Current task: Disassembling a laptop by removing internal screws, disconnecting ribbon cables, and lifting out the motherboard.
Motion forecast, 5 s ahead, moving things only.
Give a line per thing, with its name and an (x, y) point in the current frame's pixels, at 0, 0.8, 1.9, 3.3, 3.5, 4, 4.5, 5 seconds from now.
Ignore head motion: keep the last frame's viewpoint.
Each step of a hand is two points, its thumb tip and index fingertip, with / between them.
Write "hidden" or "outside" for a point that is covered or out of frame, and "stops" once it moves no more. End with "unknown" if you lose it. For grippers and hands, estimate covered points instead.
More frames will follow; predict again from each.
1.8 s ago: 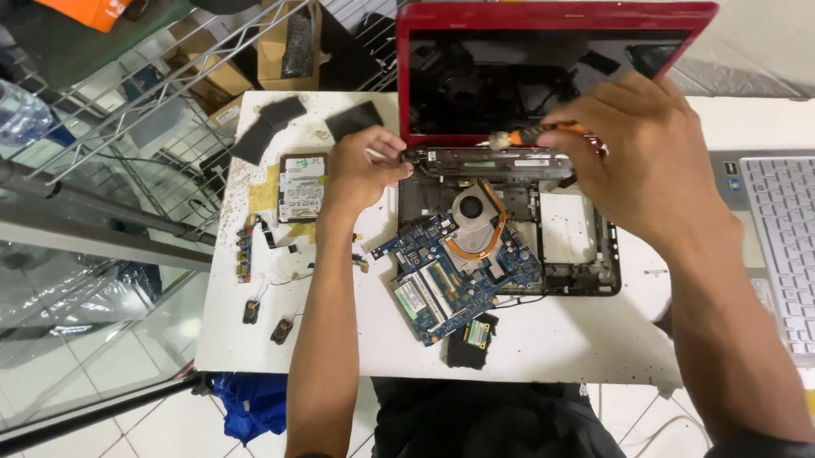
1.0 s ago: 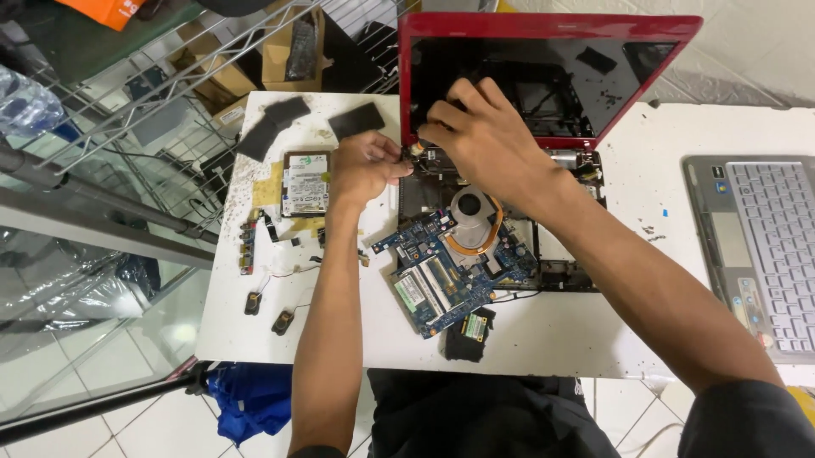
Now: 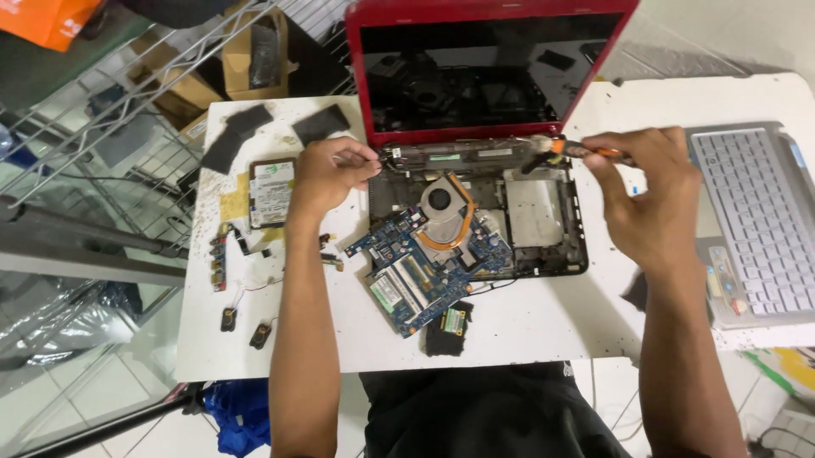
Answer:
orange and black screwdriver: (579, 150) (698, 308) (739, 299) (629, 312) (625, 310) (601, 308) (594, 253) (475, 126)
left hand: (382, 170)/(379, 159) (674, 287)/(668, 278) (639, 220)/(633, 225) (577, 288)/(578, 276) (571, 289)/(575, 279) (549, 276)/(556, 280) (386, 170)/(376, 149) (365, 172)/(358, 160)
right hand: (588, 154)/(587, 148) (713, 326)/(716, 313) (744, 307)/(750, 298) (645, 322)/(647, 312) (640, 320)/(643, 312) (618, 317)/(611, 301) (604, 260)/(610, 249) (465, 136)/(465, 122)

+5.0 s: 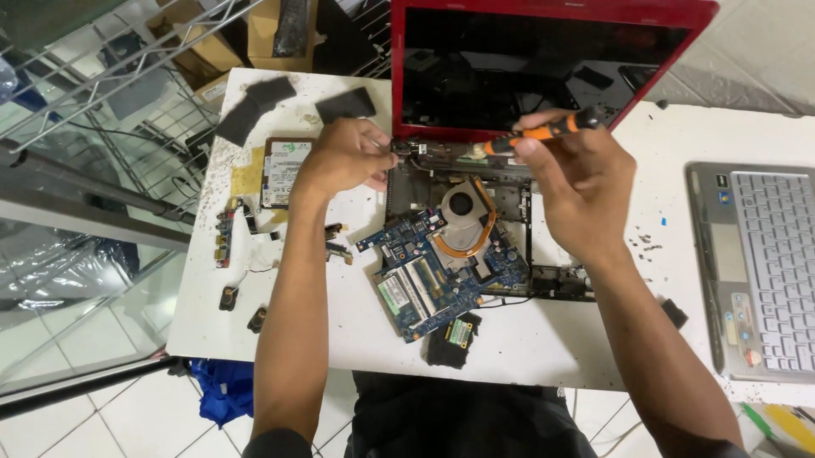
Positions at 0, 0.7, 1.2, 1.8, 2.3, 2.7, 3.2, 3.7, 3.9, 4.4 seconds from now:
orange and black screwdriver: (535, 134) (417, 111) (414, 110) (415, 111) (416, 111) (414, 111) (410, 112) stops
right hand: (522, 142)/(524, 127) (411, 119)/(405, 110) (408, 119)/(402, 113) (408, 121)/(402, 114) (414, 118)/(405, 106) (414, 118)/(402, 107) (407, 120)/(397, 107) (408, 120)/(396, 109) (408, 119)/(398, 110) (395, 137)/(406, 91)

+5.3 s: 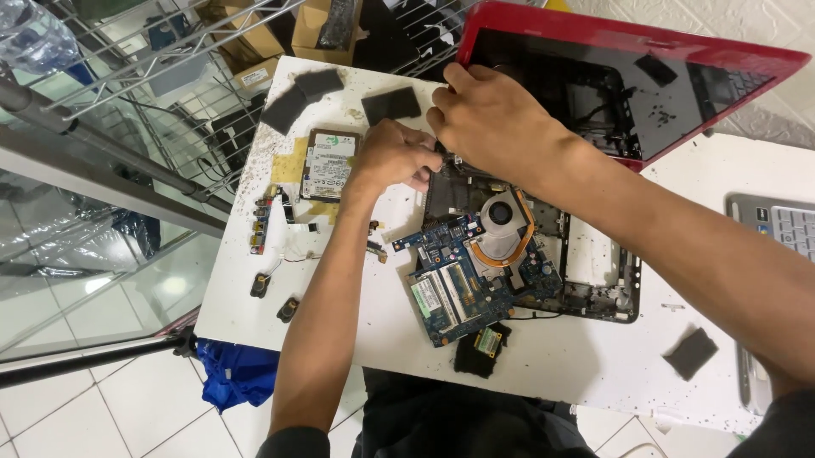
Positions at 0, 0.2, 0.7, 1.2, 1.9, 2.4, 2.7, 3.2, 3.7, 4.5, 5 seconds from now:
right hand: (465, 128)/(455, 117) (477, 134)/(450, 124) (484, 138)/(477, 130) (491, 143)/(470, 140) (473, 159)/(471, 153) (481, 139)/(484, 149) (487, 145)/(477, 150) (469, 129)/(472, 149) (471, 144)/(466, 144) (456, 149)/(459, 134) (464, 154)/(459, 136)

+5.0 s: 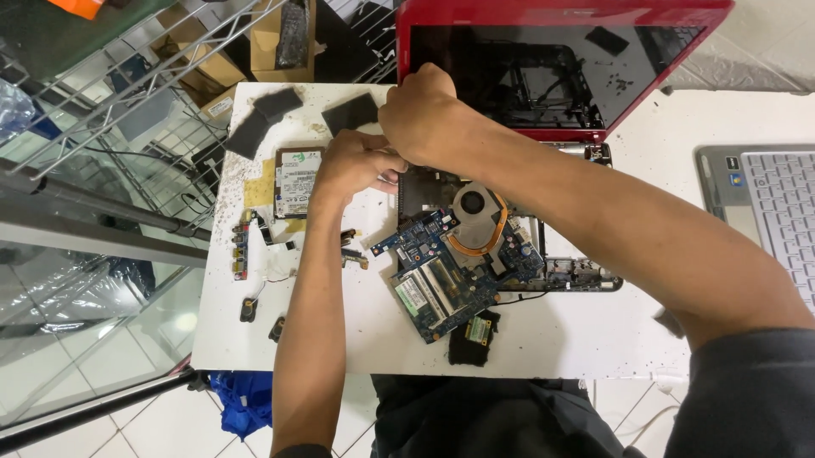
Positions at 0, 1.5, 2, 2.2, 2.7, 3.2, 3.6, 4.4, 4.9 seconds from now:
orange and black screwdriver: hidden (588, 318) (620, 327) stops
blue motherboard with cooling fan: (457, 265) (457, 265) (451, 262) (454, 260) (459, 270) (471, 266) (470, 261) (481, 272) (486, 307)
red laptop with exposed chassis: (525, 132) (525, 132) (525, 132) (525, 132) (525, 132) (525, 132) (538, 142) (543, 137) (536, 118)
left hand: (406, 165)/(407, 153) (453, 157)/(445, 151) (458, 158)/(457, 150) (456, 154)/(455, 142) (450, 147)/(444, 135) (459, 148)/(452, 144) (537, 63)/outside (504, 61)/(536, 60) (538, 51)/(536, 15)
right hand: (419, 151)/(413, 134) (584, 312)/(594, 299) (495, 265)/(535, 211) (502, 257)/(542, 211) (545, 253)/(529, 256) (562, 251)/(545, 250) (559, 255)/(550, 258) (585, 282)/(569, 278) (606, 321)/(581, 301)

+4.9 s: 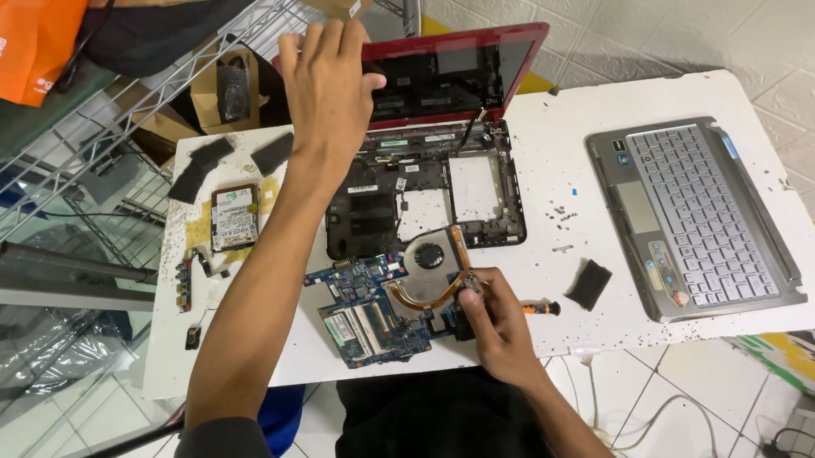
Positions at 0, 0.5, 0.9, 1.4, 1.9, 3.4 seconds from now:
orange and black screwdriver: (531, 309) (521, 312) (514, 314) (504, 316) (549, 157) (650, 87)
blue motherboard with cooling fan: (397, 303) (492, 330) (440, 330) (340, 316) (360, 309) (375, 298)
left hand: (385, 75)/(361, 48) (410, 89)/(368, 45) (400, 339)/(414, 320) (331, 315)/(332, 295) (320, 303)/(329, 287) (334, 303)/(323, 279)
right hand: (465, 293)/(453, 280) (566, 329)/(555, 323) (514, 342)/(508, 333) (520, 320)/(516, 307) (534, 153)/(526, 147) (682, 84)/(655, 63)

